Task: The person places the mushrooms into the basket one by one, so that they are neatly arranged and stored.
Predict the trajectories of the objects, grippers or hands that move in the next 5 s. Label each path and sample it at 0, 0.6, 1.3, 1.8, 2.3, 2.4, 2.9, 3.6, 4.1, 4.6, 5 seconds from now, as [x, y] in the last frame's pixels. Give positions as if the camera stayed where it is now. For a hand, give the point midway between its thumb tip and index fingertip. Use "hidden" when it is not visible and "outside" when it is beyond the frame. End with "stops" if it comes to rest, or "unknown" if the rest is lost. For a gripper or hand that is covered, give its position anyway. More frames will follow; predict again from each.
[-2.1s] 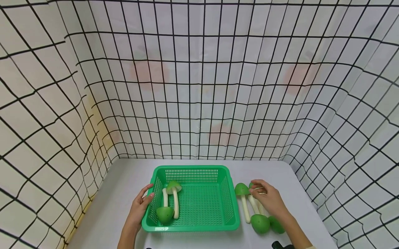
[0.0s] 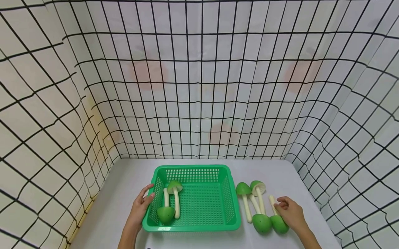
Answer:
green-capped toy mushroom: [277, 218] [278, 219] [279, 218] [279, 212] [275, 207] [274, 206] [268, 202] [260, 197] [252, 196] [240, 194] [233, 193]
right hand: [278, 201] [277, 208] [279, 205] [280, 199] [276, 194] [274, 193] [268, 189] [261, 185] [253, 182] [242, 180] [234, 179]

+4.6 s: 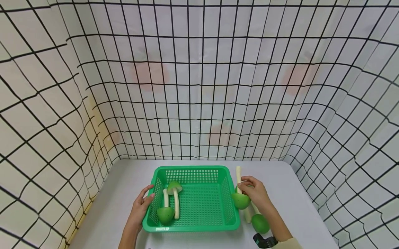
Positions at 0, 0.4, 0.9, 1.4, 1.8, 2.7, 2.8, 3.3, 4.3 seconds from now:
green-capped toy mushroom: [240, 194] [233, 192] [220, 192] [211, 193] [203, 195] [192, 202] [192, 203] [189, 205] [185, 210]
right hand: [241, 180] [234, 179] [221, 179] [212, 180] [204, 183] [192, 192] [192, 193] [189, 196] [187, 201]

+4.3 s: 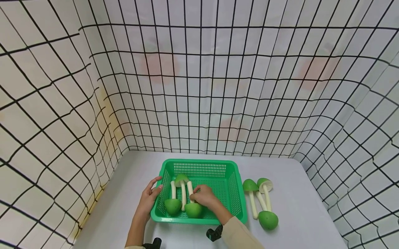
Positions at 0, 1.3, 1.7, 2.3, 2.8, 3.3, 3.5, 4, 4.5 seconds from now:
right hand: [195, 195] [195, 193] [203, 188] [226, 178] [249, 175] [266, 183] [268, 186] [272, 194] [271, 199]

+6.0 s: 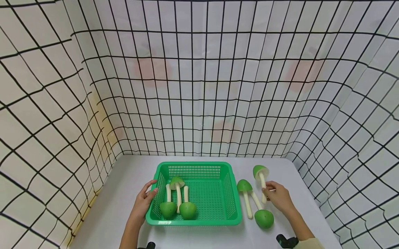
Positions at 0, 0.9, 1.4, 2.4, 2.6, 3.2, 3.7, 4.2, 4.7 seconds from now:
green-capped toy mushroom: [262, 180] [253, 172] [245, 170] [224, 172] [221, 173] [212, 177] [208, 179] [203, 180] [199, 182]
right hand: [265, 186] [254, 178] [246, 175] [226, 177] [223, 179] [214, 182] [210, 184] [205, 185] [202, 187]

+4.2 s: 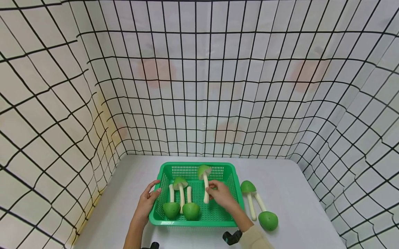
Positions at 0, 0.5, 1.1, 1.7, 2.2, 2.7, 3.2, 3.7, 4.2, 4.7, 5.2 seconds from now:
green-capped toy mushroom: [206, 181] [202, 183] [199, 185] [197, 187] stops
right hand: [208, 186] [205, 188] [203, 189] [200, 192] [199, 197] [201, 194] [207, 191] [212, 191] [216, 189] [223, 184] [231, 183]

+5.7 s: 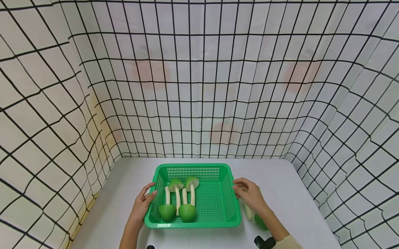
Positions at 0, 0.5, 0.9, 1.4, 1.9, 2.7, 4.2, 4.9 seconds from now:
green-capped toy mushroom: [259, 219] [259, 219] [259, 219] [259, 219] [259, 219] [264, 214] [265, 206] [257, 194]
right hand: [236, 184] [244, 186] [248, 189] [253, 194] [257, 197] [262, 204] [265, 193] [257, 182]

